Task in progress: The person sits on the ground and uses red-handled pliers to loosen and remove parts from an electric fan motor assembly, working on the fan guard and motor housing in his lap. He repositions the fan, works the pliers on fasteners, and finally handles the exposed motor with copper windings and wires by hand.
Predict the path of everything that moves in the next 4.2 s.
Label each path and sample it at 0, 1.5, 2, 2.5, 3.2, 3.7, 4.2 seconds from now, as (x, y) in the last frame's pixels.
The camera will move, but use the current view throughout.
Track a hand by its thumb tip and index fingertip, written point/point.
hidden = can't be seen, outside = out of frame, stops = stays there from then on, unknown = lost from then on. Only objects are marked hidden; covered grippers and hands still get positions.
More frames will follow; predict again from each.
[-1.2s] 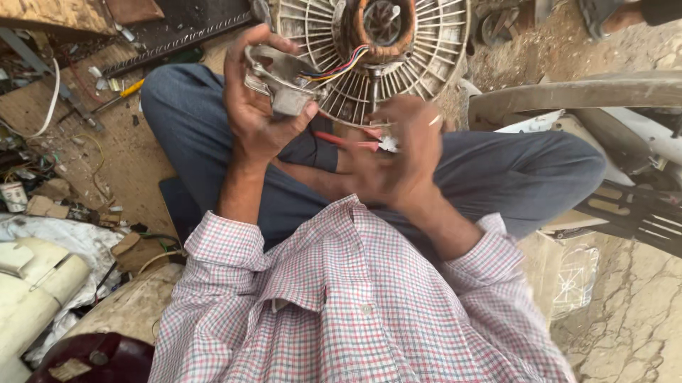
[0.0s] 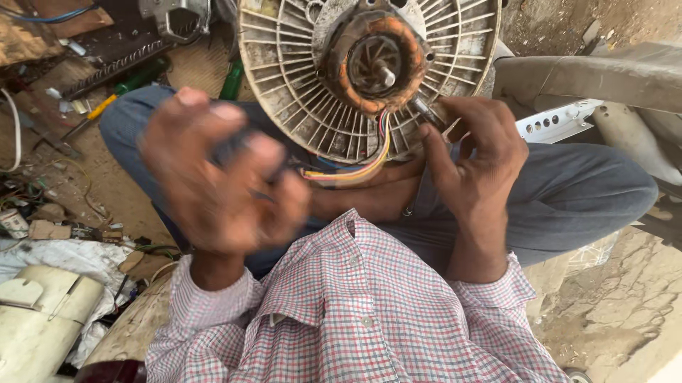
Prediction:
fan motor with copper windings and wires: (377, 62) (379, 81) (373, 79) (361, 89) (373, 104) (381, 91) (377, 96)
metal socket wrench: (428, 114) hidden hidden (402, 129) hidden hidden (418, 136)
left hand: (292, 169)/(263, 130) (307, 193)/(305, 28) (314, 153)/outside (332, 94)/(347, 66) (349, 172)/(349, 154) (350, 169)/(353, 148) (347, 158)/(355, 139)
right hand: (428, 124)/(446, 98) (392, 146)/(404, 131) (379, 153)/(391, 135) (396, 143)/(410, 118) (383, 192)/(393, 181) (389, 186)/(396, 173) (404, 177)/(414, 162)

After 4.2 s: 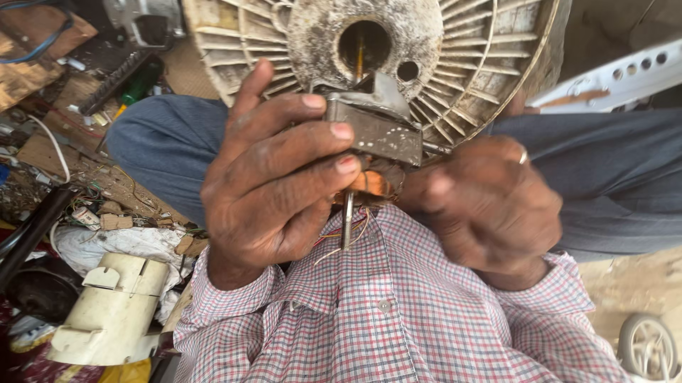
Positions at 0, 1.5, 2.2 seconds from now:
fan motor with copper windings and wires: (364, 138) (378, 75) (408, 44)
metal socket wrench: (437, 150) (435, 119) hidden
left hand: (351, 181)/(354, 167) (381, 167)/(393, 147) (342, 135)/(324, 119)
right hand: (425, 190)/(433, 181) (418, 144)/(437, 128) (457, 103)/(456, 107)

